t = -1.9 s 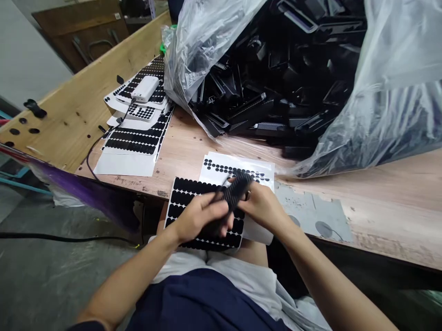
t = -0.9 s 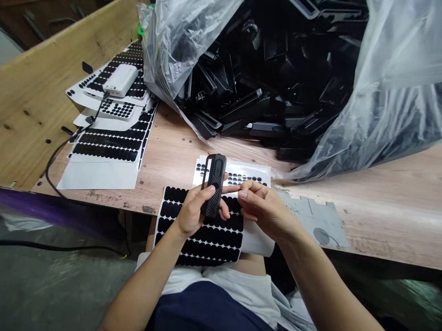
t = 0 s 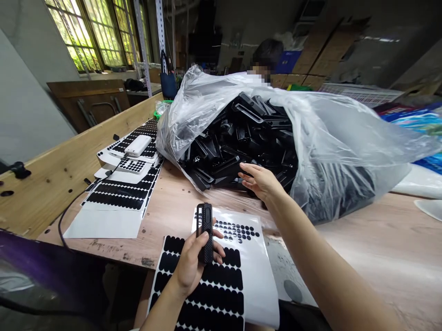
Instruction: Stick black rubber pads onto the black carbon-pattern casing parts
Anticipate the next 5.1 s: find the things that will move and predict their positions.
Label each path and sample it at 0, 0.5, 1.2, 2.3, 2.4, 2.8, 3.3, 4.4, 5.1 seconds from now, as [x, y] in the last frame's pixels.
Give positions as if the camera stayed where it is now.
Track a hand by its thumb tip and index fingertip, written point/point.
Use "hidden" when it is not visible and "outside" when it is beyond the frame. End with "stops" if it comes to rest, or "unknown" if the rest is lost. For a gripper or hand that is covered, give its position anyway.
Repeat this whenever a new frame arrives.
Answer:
black carbon-pattern casing: [204, 233] [208, 230] [207, 224] stops
black carbon-pattern casing: hidden [230, 236] [221, 237] stops
left hand: [210, 228]/[213, 215] [209, 227]/[220, 226] [218, 231]/[218, 231] [217, 231]/[219, 231] [217, 231]/[220, 232] [216, 231]/[220, 233] [215, 231]/[219, 232] [215, 231]/[219, 229] [218, 234]/[218, 233]
right hand: [236, 160]/[242, 164] [245, 217]/[239, 214] [225, 234]/[229, 244] [223, 238]/[227, 242] [222, 237]/[227, 242] [222, 235]/[226, 244] [219, 236]/[226, 241] [228, 248]/[218, 237] [218, 239]/[225, 209]

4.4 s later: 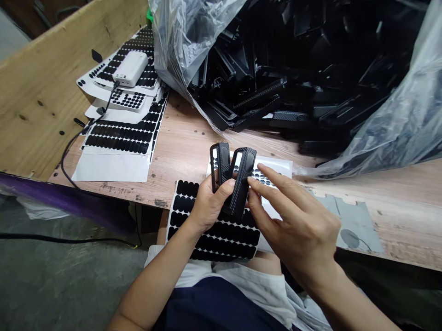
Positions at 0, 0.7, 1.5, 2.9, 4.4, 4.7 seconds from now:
black carbon-pattern casing: [220, 166] [223, 167] [224, 167] [225, 171] [226, 174] [227, 175]
black carbon-pattern casing: [239, 183] [241, 186] [239, 193] [243, 199] stops
left hand: [236, 177]/[237, 174] [240, 179]/[236, 178] [240, 180]/[237, 162] [252, 192]/[241, 168] [252, 197]/[241, 168] [253, 199]/[241, 170]
right hand: [250, 195]/[239, 183] [240, 185]/[251, 149] [262, 196]/[261, 199] [260, 174]/[264, 177] [258, 179]/[262, 180] [258, 182]/[258, 180]

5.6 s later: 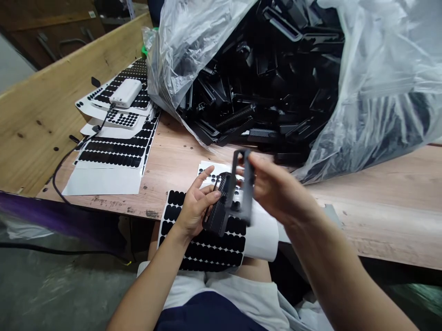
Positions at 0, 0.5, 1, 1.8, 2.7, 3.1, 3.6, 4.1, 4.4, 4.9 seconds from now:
black carbon-pattern casing: [242, 187] [218, 198] [223, 200] [217, 195] [216, 194] [214, 195] [212, 195] stops
black carbon-pattern casing: [220, 204] [216, 220] [214, 174] [211, 176] hidden hidden hidden hidden hidden hidden
oblong black rubber pad: hidden hidden hidden [235, 183] [223, 179] [222, 179] hidden hidden hidden hidden
left hand: [224, 191]/[213, 167] [217, 183]/[226, 184] [217, 183]/[226, 184] [212, 185]/[225, 190] [212, 184]/[223, 190] [212, 184]/[223, 190] [210, 183]/[222, 188] [208, 184]/[221, 187] [208, 183]/[221, 188] [209, 185]/[220, 191]
right hand: [249, 149]/[238, 158] [233, 175]/[225, 174] [225, 178]/[227, 177] [241, 176]/[244, 180] [227, 171]/[232, 177] [226, 173]/[232, 178] [226, 174]/[226, 174] [228, 175]/[226, 174] [228, 175]/[225, 172] [240, 118]/[238, 106]

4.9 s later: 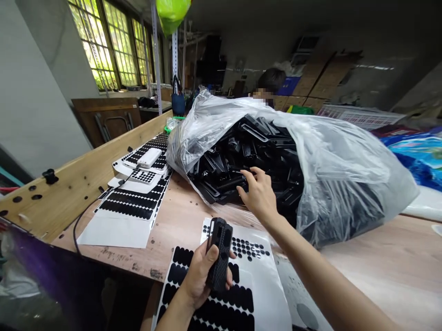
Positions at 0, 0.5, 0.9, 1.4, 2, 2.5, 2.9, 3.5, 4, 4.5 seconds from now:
black carbon-pattern casing: [219, 256] [214, 243] [213, 247] [208, 241] [211, 236] [210, 235] [211, 234] [211, 230] stops
black carbon-pattern casing: hidden [228, 214] [229, 237] [225, 223] [227, 248] [217, 244] [220, 244] [221, 245] stops
left hand: [218, 243]/[228, 250] [215, 233]/[217, 233] [226, 248]/[219, 237] [214, 236]/[214, 232] [213, 234]/[221, 237] [214, 235]/[221, 241] [215, 239]/[220, 238] [217, 239]/[220, 240] stops
right hand: [240, 185]/[237, 176] [240, 226]/[238, 211] [248, 234]/[249, 226] [233, 233]/[233, 219] [228, 273]/[240, 256] [263, 257]/[263, 261] [266, 257]/[266, 259] [222, 240]/[228, 246] [219, 244]/[227, 248] [220, 245]/[231, 238]

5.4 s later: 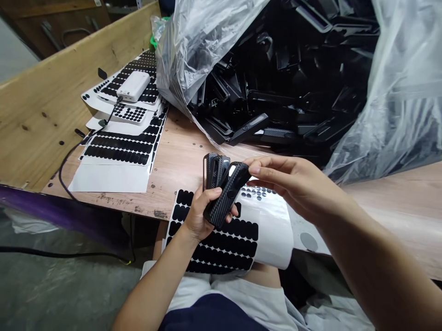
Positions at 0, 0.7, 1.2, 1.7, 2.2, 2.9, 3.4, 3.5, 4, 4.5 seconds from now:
black carbon-pattern casing: [227, 195] [225, 195] [224, 196] [225, 196] [225, 199] [326, 319] hidden hidden hidden hidden
left hand: [222, 187]/[227, 190] [221, 188]/[228, 191] [221, 187]/[227, 188] [221, 186]/[225, 187] [223, 189]/[226, 191] [273, 234]/[257, 229] [229, 214]/[230, 207] [220, 203]/[217, 196] [213, 192]/[213, 192] [219, 191]/[218, 189]
right hand: [246, 168]/[248, 175] [239, 171]/[243, 174] [237, 173]/[244, 174] [233, 183]/[238, 153] [241, 177]/[230, 169] outside/[293, 292] unknown

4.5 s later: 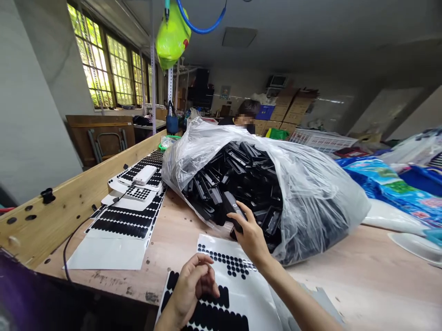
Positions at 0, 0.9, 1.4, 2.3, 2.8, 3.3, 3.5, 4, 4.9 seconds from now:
black carbon-pattern casing: hidden [227, 240] [229, 258] [207, 262] [208, 264] [211, 264] [211, 264] [211, 266] [215, 269]
black carbon-pattern casing: [233, 211] [232, 247] stops
left hand: [210, 263]/[210, 264] [218, 264]/[217, 262] [205, 258]/[221, 254] [206, 256]/[216, 267] [209, 256]/[217, 269] [209, 259]/[218, 271] [210, 258]/[218, 272] [211, 260]/[217, 275] [213, 261]/[221, 280]
right hand: [238, 226]/[225, 217] [232, 246]/[235, 245] [237, 260]/[230, 267] [266, 272]/[263, 276] [239, 267]/[246, 274] [211, 261]/[218, 268] [208, 262]/[218, 268] [207, 261]/[218, 268] [224, 248]/[228, 253]

